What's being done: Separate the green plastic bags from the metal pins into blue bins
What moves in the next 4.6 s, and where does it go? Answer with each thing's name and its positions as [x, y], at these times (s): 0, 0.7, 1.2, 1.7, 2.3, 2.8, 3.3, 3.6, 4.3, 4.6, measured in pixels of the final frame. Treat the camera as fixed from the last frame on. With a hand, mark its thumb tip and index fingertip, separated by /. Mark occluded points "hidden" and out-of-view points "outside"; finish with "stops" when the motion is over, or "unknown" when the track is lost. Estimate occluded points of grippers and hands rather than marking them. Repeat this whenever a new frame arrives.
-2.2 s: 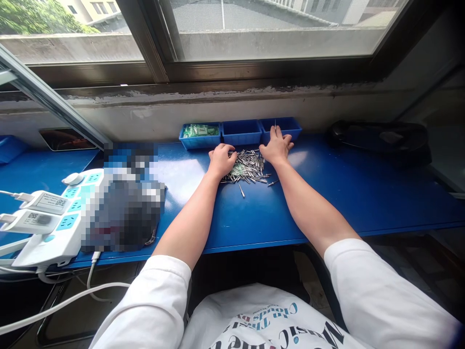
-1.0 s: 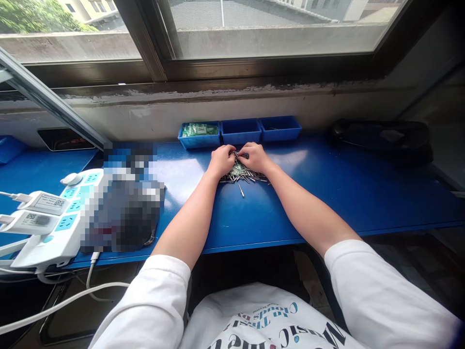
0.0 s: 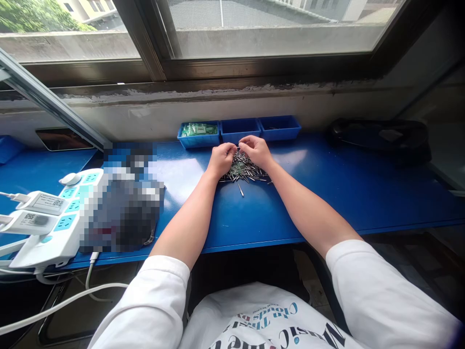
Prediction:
metal pin: [238, 146] [251, 124] hidden hidden hidden hidden hidden hidden hidden hidden
metal pin: hidden hidden hidden hidden [238, 153] [237, 152] [238, 146] [239, 146] [260, 130] [273, 122]
left hand: [234, 149]/[237, 151] [232, 149]/[234, 145] [233, 151]/[236, 149] [233, 152]/[236, 151] [234, 154]/[237, 154] [237, 155]/[239, 153] [236, 148]/[237, 146] [236, 146]/[237, 149] [229, 147]/[227, 139] [227, 147]/[227, 142]
right hand: [238, 144]/[240, 148] [247, 145]/[249, 127] [245, 146]/[248, 129] [239, 159]/[238, 151] [240, 158]/[240, 158] [238, 154]/[239, 155] [239, 142]/[244, 145] [239, 139]/[244, 151] [257, 135]/[258, 130] [260, 140]/[268, 126]

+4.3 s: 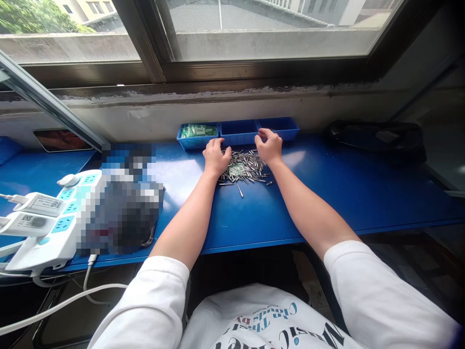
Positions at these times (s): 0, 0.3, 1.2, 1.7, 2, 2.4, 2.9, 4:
metal pin: [259, 132] [272, 124] hidden hidden hidden hidden hidden hidden
left hand: [228, 148]/[226, 140] [227, 149]/[227, 143] [231, 153]/[229, 147] [233, 151]/[235, 152] [235, 149]/[238, 150] [236, 150]/[237, 152] [232, 146]/[233, 148] [228, 151]/[230, 150]
right hand: [256, 136]/[257, 132] [259, 141]/[267, 127] [237, 160]/[237, 159] [238, 157]/[238, 158] [236, 151]/[237, 156] [237, 142]/[244, 156] [243, 138]/[242, 143] [238, 158]/[240, 147]

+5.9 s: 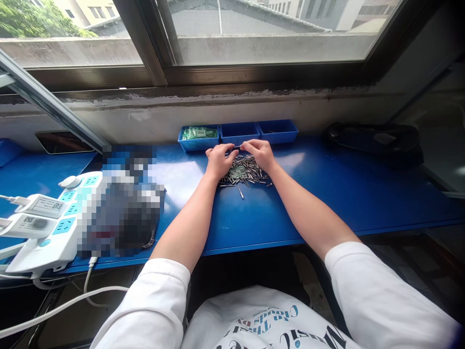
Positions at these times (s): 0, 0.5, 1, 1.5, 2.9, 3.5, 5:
metal pin: [238, 147] [273, 128] hidden hidden hidden hidden hidden
metal pin: hidden hidden hidden [236, 155] [238, 146] hidden hidden
right hand: [243, 143]/[241, 148] [260, 145]/[268, 129] [239, 158]/[239, 149] [238, 159]/[236, 161] [243, 142]/[242, 145] [262, 145]/[272, 127] [243, 152]/[238, 150]

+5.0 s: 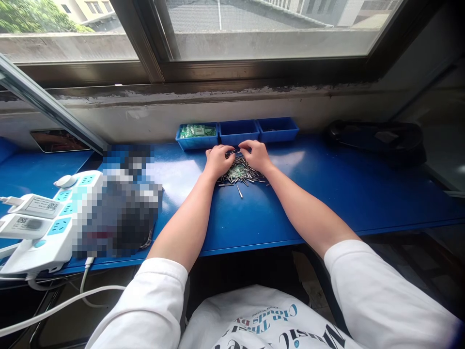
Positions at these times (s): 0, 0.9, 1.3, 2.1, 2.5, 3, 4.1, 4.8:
metal pin: [238, 149] [237, 147] [268, 126] hidden hidden hidden hidden hidden
metal pin: hidden hidden hidden hidden [235, 155] [237, 153] [238, 144] hidden
right hand: [242, 150]/[237, 149] [238, 145]/[239, 148] [261, 140]/[264, 128] [234, 161]/[234, 155] [236, 160]/[235, 160] [239, 156]/[237, 157] [244, 143]/[242, 144] [250, 146]/[256, 130]

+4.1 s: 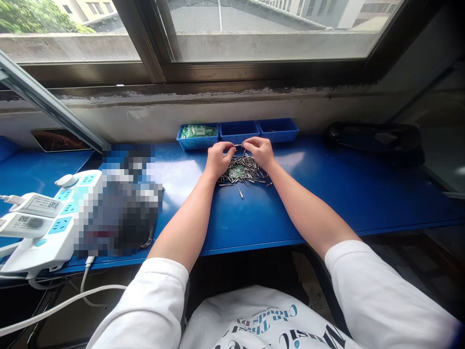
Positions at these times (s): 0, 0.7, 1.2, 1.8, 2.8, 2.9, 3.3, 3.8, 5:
metal pin: hidden hidden hidden [236, 153] [236, 148] [236, 147] [251, 129] hidden hidden
right hand: [245, 144]/[243, 145] [251, 146]/[256, 131] [235, 161]/[235, 159] [235, 157]/[234, 159] [238, 148]/[238, 148] [237, 149]/[238, 148] [253, 142]/[251, 132] [257, 147]/[265, 130] [237, 154]/[235, 151]

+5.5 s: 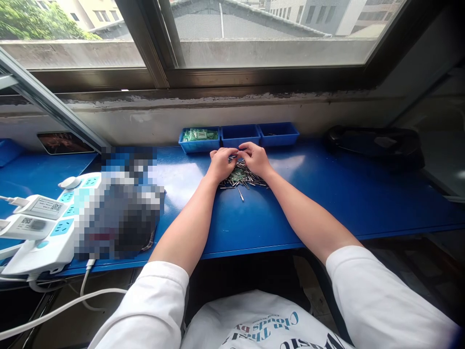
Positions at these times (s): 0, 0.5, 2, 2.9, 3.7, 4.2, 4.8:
metal pin: hidden hidden [237, 157] [238, 152] [244, 138] [267, 129] hidden
left hand: [237, 158]/[239, 153] [235, 154]/[238, 156] [234, 160]/[237, 156] [235, 151]/[236, 154] [230, 148]/[231, 150] [230, 155]/[231, 155] [232, 157]/[232, 156]
right hand: [239, 152]/[238, 150] [241, 146]/[242, 153] [238, 164]/[236, 163] [239, 153]/[237, 156] [251, 137]/[244, 141] [256, 140]/[261, 133] [242, 156]/[243, 151]

